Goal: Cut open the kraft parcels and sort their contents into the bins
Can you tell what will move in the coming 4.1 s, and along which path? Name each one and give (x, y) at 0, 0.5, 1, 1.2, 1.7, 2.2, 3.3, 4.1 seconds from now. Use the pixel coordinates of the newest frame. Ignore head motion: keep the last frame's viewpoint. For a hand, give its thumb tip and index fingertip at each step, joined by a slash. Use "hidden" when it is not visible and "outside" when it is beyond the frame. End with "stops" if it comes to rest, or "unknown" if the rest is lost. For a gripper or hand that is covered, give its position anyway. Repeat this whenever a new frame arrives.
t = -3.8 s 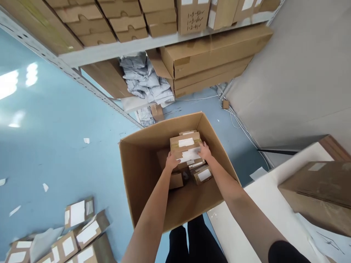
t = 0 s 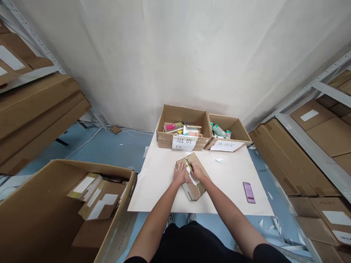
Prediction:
black and yellow utility knife: (190, 166) (199, 177) (212, 192) (220, 193) (217, 191) (212, 188) (211, 179) (212, 188)
left hand: (192, 183)/(186, 163) (191, 181)/(185, 163) (192, 180)/(185, 163) (192, 177)/(183, 164) (193, 188)/(194, 171) (194, 188)/(194, 173) (198, 186)/(193, 173) (189, 171)/(187, 163)
right hand: (192, 171)/(189, 162) (200, 184)/(195, 176) (215, 198)/(209, 187) (218, 195)/(219, 183) (216, 193)/(217, 183) (211, 191)/(211, 183) (213, 186)/(211, 176) (209, 191)/(209, 193)

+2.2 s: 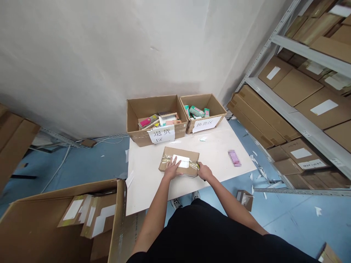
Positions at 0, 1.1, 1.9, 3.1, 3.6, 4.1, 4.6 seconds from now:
taped kraft parcel with white labels: (180, 161) (178, 161) (179, 162) (169, 161) (171, 161) (172, 161) (173, 164)
black and yellow utility knife: (199, 168) (197, 161) (199, 168) (184, 152) (193, 159) (191, 162) (196, 169)
left hand: (183, 173)/(181, 161) (187, 170)/(179, 161) (174, 161)/(171, 154) (182, 172)/(179, 163) unknown
right hand: (199, 171)/(198, 164) (200, 166)/(197, 158) (198, 172)/(199, 173) (183, 153)/(184, 152) (194, 162)/(193, 155) (192, 168)/(191, 160) (194, 173)/(196, 170)

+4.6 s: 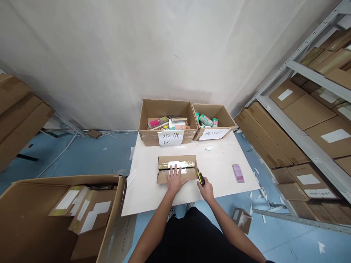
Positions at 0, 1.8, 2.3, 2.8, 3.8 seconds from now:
taped kraft parcel with white labels: (177, 169) (168, 167) (176, 165) (184, 166) (182, 166)
black and yellow utility knife: (201, 178) (182, 171) (191, 169) (186, 163) (188, 169)
left hand: (188, 178)/(181, 166) (155, 173)/(159, 173) (171, 174)/(175, 176) (180, 173)/(175, 160) (182, 174)/(175, 161)
right hand: (198, 182)/(199, 179) (179, 166)/(179, 168) (188, 165)/(187, 165) (184, 166)/(185, 161) (189, 174)/(186, 167)

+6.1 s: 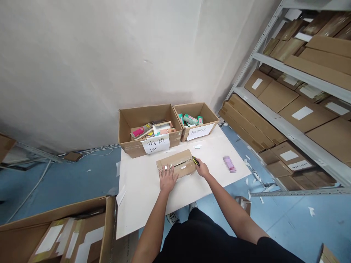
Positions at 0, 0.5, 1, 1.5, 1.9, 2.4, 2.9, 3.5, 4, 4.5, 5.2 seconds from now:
taped kraft parcel with white labels: (176, 165) (176, 167) (172, 168) (175, 170) (173, 171) (174, 174) (173, 174) (174, 174) (173, 173) (175, 173) (167, 173)
black and yellow utility knife: (196, 161) (196, 166) (192, 168) (187, 156) (194, 174) (198, 160) (194, 169) (197, 175) (206, 173) (213, 171) (213, 171)
left hand: (177, 174)/(173, 166) (177, 174)/(173, 166) (174, 176)/(169, 170) (170, 184)/(169, 185) (165, 186)/(170, 172) (178, 184)/(177, 175) (179, 183)/(175, 173) (181, 184)/(175, 172) (172, 174)/(167, 162) (166, 172)/(163, 166) (152, 176)/(151, 176)
right hand: (198, 165)/(195, 159) (199, 169)/(196, 164) (187, 172)/(193, 165) (182, 160)/(191, 153) (189, 176)/(197, 170) (196, 160)/(198, 157) (196, 172)/(194, 167) (200, 178)/(197, 174) unknown

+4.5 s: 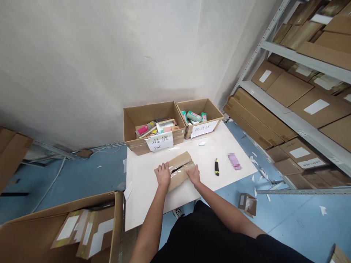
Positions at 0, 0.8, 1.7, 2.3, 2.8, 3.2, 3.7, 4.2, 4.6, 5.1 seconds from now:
taped kraft parcel with white labels: (179, 170) (171, 170) (172, 173) (174, 171) (175, 174) (176, 174) (175, 174) (175, 172) stops
green and white product carton: hidden hidden (174, 177) (174, 177) (174, 177) (174, 177) (175, 177) (172, 172) (171, 170) (173, 168)
left hand: (170, 170)/(167, 163) (156, 173)/(155, 173) (173, 190)/(172, 192) (176, 191)/(180, 188) (179, 191)/(180, 190) stops

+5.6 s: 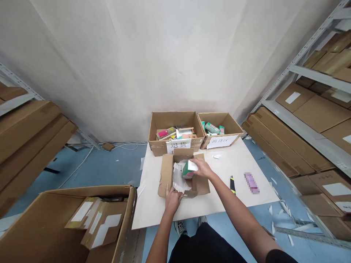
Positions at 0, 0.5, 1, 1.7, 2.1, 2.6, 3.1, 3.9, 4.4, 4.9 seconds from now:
taped kraft parcel with white labels: (184, 176) (164, 179) (167, 178) stops
green and white product carton: (190, 169) (207, 172) (209, 172) (210, 175) (209, 176) (229, 177) stops
cream-white tumbler: hidden hidden hidden (206, 175) (207, 173) (233, 160) (230, 155) (229, 151) (227, 151) (219, 162)
left hand: (184, 195)/(184, 198) (162, 202)/(163, 200) (202, 179)/(205, 172) (208, 181)/(203, 170) (207, 181)/(202, 171) (224, 174)/(208, 156) (238, 151)/(216, 136) (238, 148)/(214, 132) (233, 148)/(215, 135) (220, 155)/(211, 146)
right hand: (194, 173)/(190, 161) (208, 175)/(205, 165) (210, 165)/(209, 166) (212, 175)/(209, 171) (208, 178)/(208, 171) (231, 156)/(229, 143) (235, 165)/(230, 143) (231, 167)/(235, 143) (230, 165)/(233, 144) (221, 168)/(217, 157)

